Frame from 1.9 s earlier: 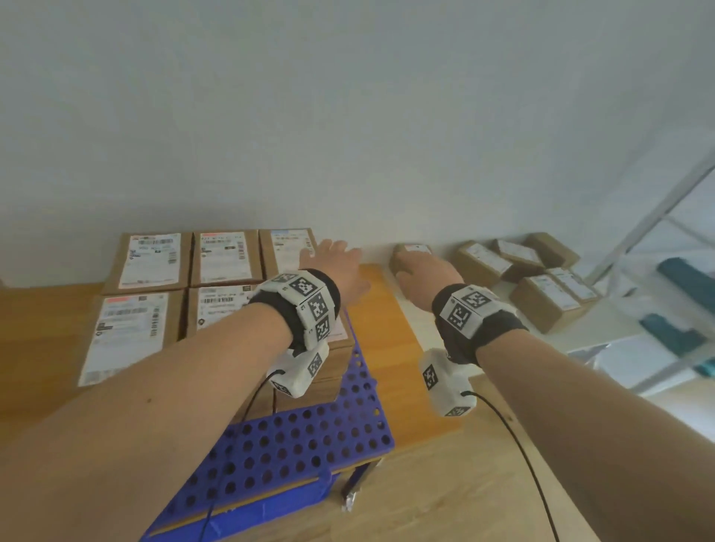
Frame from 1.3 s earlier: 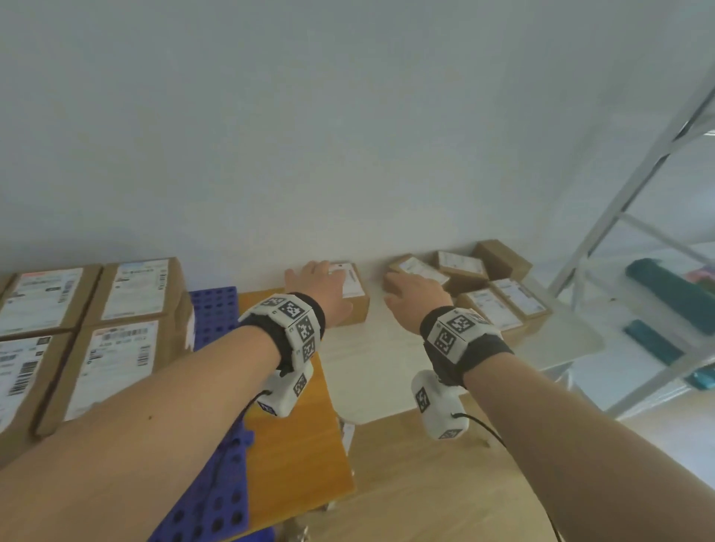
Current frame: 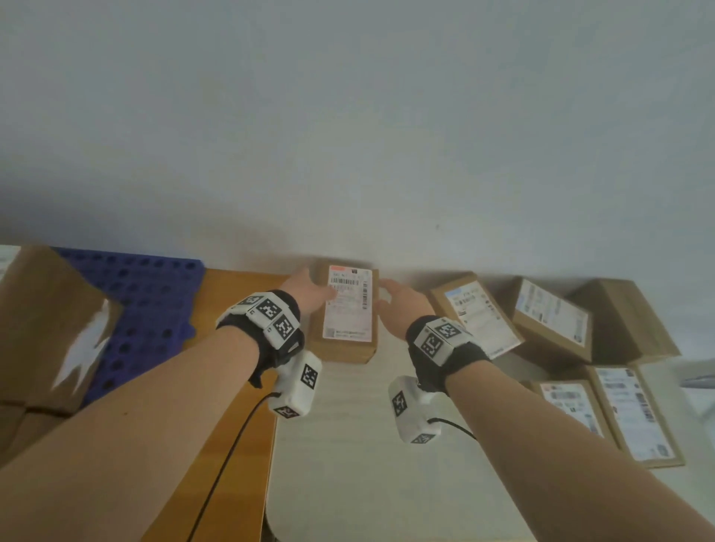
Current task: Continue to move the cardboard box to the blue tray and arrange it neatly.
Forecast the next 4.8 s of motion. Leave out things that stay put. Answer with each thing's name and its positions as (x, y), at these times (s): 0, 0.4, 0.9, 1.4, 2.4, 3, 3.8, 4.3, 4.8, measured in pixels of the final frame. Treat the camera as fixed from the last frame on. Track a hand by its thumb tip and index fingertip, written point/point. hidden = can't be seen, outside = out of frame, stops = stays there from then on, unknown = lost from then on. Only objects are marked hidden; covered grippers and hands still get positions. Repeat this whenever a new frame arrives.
cardboard box with red-cornered label: (347, 308) (347, 308) (348, 311) (349, 341) outside outside outside outside outside
left hand: (333, 292)/(305, 269) (338, 287)/(310, 283) (346, 286)/(336, 295) (345, 321)/(342, 321) outside unknown
right hand: (377, 296)/(376, 282) (368, 290)/(378, 269) (364, 291)/(364, 292) (366, 325)/(375, 311) outside outside outside outside outside

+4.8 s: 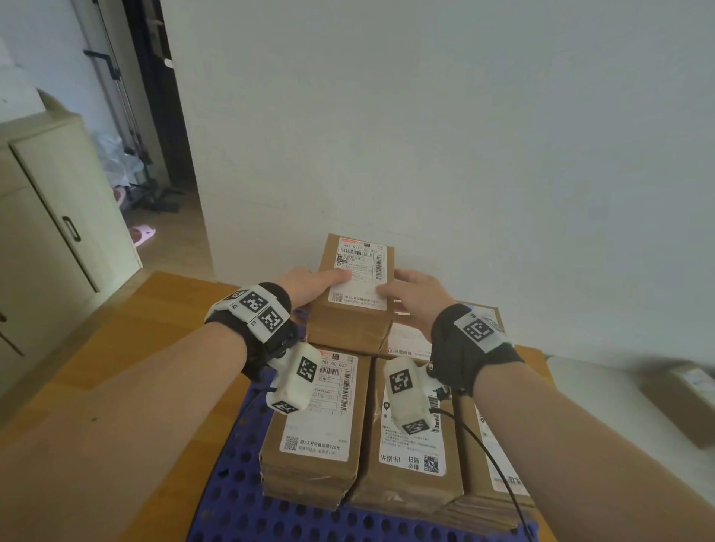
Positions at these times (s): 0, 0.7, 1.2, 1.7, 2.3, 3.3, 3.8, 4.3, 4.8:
cardboard box with red-cornered label: (354, 286) (353, 285) (345, 275) stops
left hand: (351, 272)/(331, 290) (351, 251)/(322, 266) (463, 288)/(456, 249) (641, 418)/(622, 363) outside outside outside/(685, 372) (690, 377)/(655, 382) (681, 377)/(661, 391)
right hand: (375, 292)/(384, 274) (385, 278)/(400, 261) (488, 295)/(497, 271) (683, 425)/(691, 398) outside outside outside outside/(701, 369) (711, 390)/(697, 390)

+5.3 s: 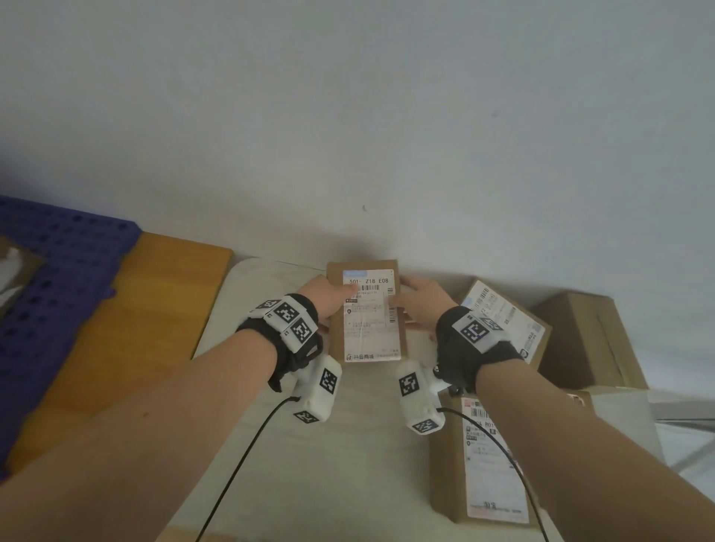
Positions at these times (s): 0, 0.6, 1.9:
cardboard box with blue-cornered label: (368, 314) (330, 342) hidden
left hand: (357, 286)/(355, 296) (315, 304)/(306, 291) unknown
right hand: (392, 301)/(390, 278) (350, 339)/(365, 309) outside

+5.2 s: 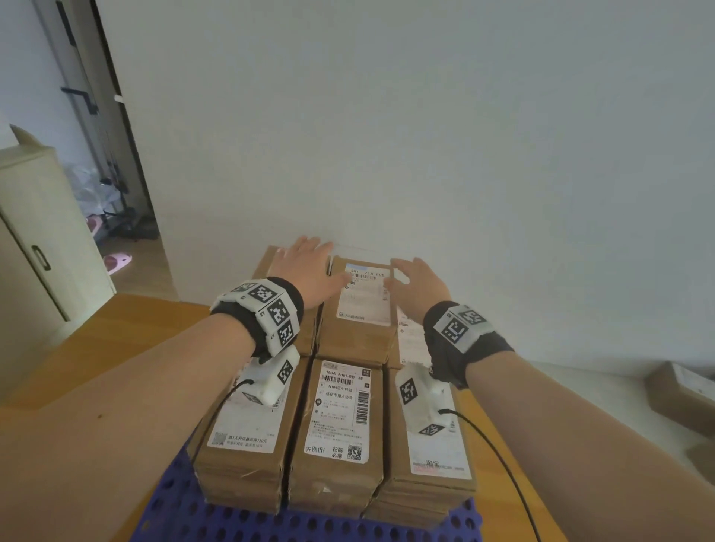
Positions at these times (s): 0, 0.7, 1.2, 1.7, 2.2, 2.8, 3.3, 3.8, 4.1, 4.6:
cardboard box with blue-cornered label: (360, 303) (350, 292) stops
left hand: (351, 271)/(332, 241) (547, 359)/(538, 321) outside outside outside outside outside outside outside outside
right hand: (388, 274)/(392, 257) (584, 357)/(586, 333) outside outside outside outside outside outside outside outside

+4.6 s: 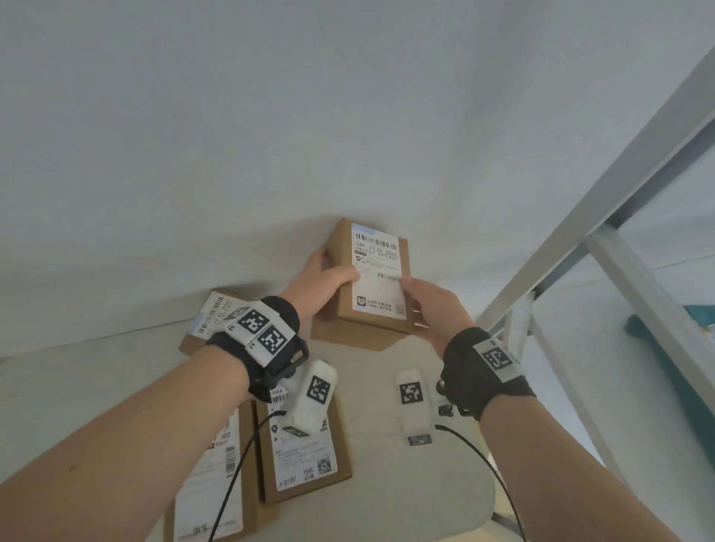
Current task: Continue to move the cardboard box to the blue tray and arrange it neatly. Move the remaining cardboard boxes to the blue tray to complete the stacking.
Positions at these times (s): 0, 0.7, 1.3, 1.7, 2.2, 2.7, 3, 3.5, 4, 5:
taped cardboard box with blue-cornered label: (370, 280) outside hidden hidden outside outside outside outside outside outside
left hand: (363, 275)/(340, 250) outside unknown
right hand: (401, 281)/(392, 282) (39, 414)/(59, 394) unknown

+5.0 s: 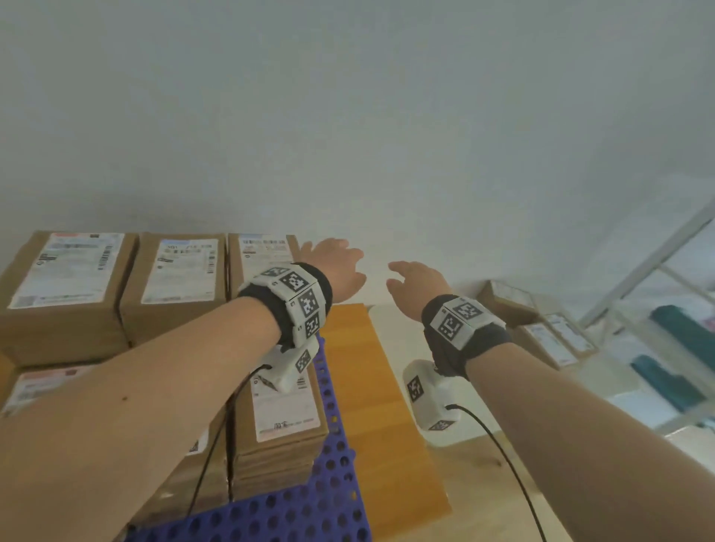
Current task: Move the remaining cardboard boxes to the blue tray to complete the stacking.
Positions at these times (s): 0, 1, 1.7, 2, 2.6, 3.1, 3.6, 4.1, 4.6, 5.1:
cardboard box with pinkish-white label: (544, 345) (544, 345) (544, 345) (540, 353) (526, 359) (528, 338) (534, 323) (526, 377) outside outside
left hand: (362, 270)/(360, 248) (612, 350)/(598, 325) (547, 325)/(529, 309) (535, 326)/(507, 312) (526, 335)/(520, 347) (532, 319)/(526, 328) (541, 309)/(531, 314) (542, 362)/(505, 367) outside outside
right hand: (389, 277)/(388, 261) (631, 351)/(612, 335) (573, 327)/(561, 329) (564, 329)/(553, 334) (552, 339)/(542, 342) (555, 324)/(542, 321) (554, 307)/(537, 302) (549, 354)/(518, 337) (469, 512)/(417, 449) (161, 484)/(159, 400)

